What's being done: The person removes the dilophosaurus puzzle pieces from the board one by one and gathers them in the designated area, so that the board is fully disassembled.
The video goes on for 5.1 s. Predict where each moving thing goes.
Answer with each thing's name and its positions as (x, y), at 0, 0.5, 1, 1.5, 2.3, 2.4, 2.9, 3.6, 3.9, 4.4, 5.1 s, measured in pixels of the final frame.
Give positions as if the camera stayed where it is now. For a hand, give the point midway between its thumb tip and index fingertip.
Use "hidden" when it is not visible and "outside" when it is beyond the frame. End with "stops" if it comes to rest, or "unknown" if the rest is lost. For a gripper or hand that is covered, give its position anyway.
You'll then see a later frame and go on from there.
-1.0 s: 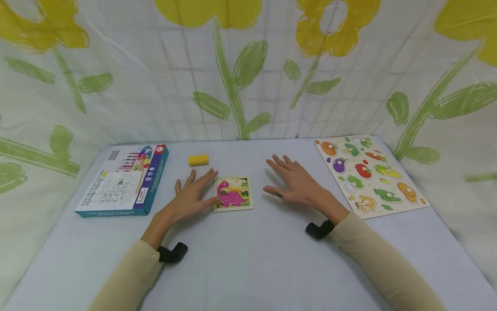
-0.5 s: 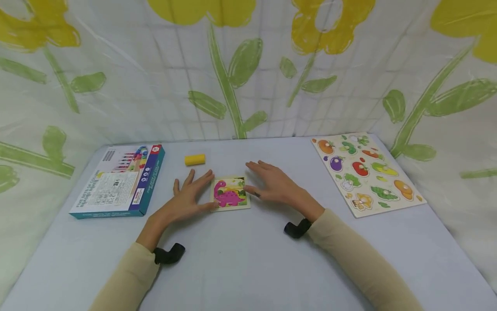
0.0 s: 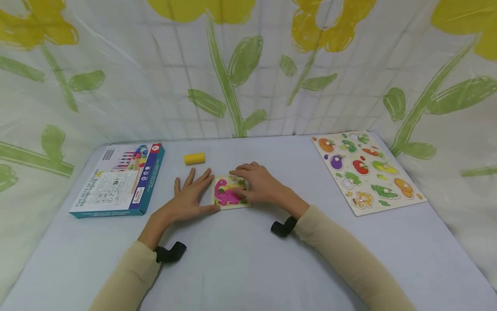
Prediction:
right hand: (228, 183) (220, 184) (215, 182) stops

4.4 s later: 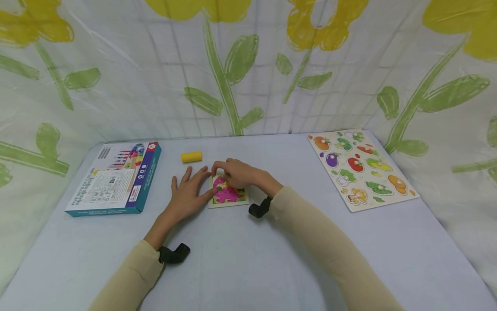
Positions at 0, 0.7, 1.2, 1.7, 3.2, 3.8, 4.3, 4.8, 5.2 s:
puzzle piece with pink dinosaur head: (218, 181) (218, 181) (218, 180) (218, 180) (255, 178) stops
right hand: (216, 176) (215, 177) (215, 175) (216, 175) (255, 173) stops

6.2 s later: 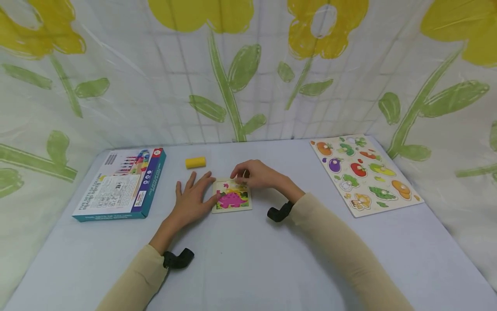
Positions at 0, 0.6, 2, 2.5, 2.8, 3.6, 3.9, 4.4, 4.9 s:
cream puzzle piece with small pink patch: (230, 184) (230, 184) (229, 184) (230, 184) (230, 184) (252, 178) (264, 179) (270, 180) (269, 180)
right hand: (232, 181) (225, 189) (225, 187) (228, 181) (229, 180) (254, 174) (264, 175) (270, 176) (268, 177)

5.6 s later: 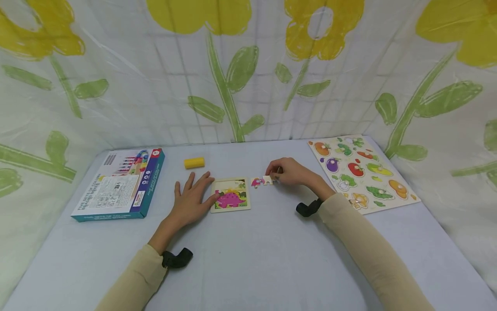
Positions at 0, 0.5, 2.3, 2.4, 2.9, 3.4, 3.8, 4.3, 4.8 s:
puzzle piece with dark green leaves: (241, 184) (241, 184) (241, 183) (241, 183) (240, 182) (240, 183) (240, 182) (258, 177) (278, 179)
right hand: (266, 177) (263, 176) (235, 190) (235, 190) (236, 181) (237, 179) (238, 178) (255, 173) (276, 174)

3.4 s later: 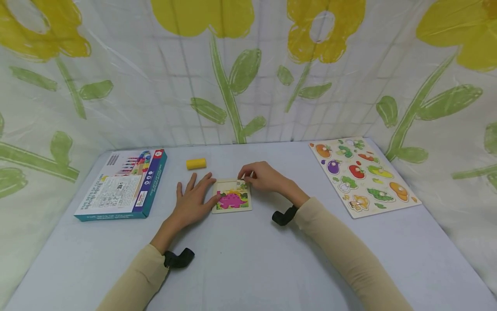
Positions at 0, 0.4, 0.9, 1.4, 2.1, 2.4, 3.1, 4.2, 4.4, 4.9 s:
puzzle piece with dark green leaves: (241, 184) (242, 183) (260, 178) (279, 180) stops
right hand: (239, 180) (239, 179) (257, 174) (278, 176) (279, 177) (279, 177) (278, 177) (241, 184) (230, 190) (225, 194)

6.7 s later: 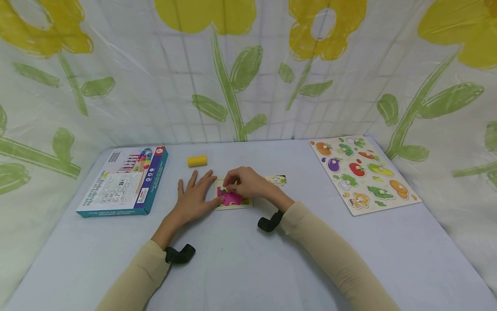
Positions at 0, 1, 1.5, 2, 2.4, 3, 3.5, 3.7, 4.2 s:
puzzle piece with pink dinosaur neck: (222, 191) (232, 188) (254, 187) (260, 190) (259, 190) (260, 190) (259, 191) (259, 191) hidden
right hand: (223, 189) (233, 185) (255, 184) (261, 189) (260, 189) (259, 189) (259, 194) (258, 194) (244, 191)

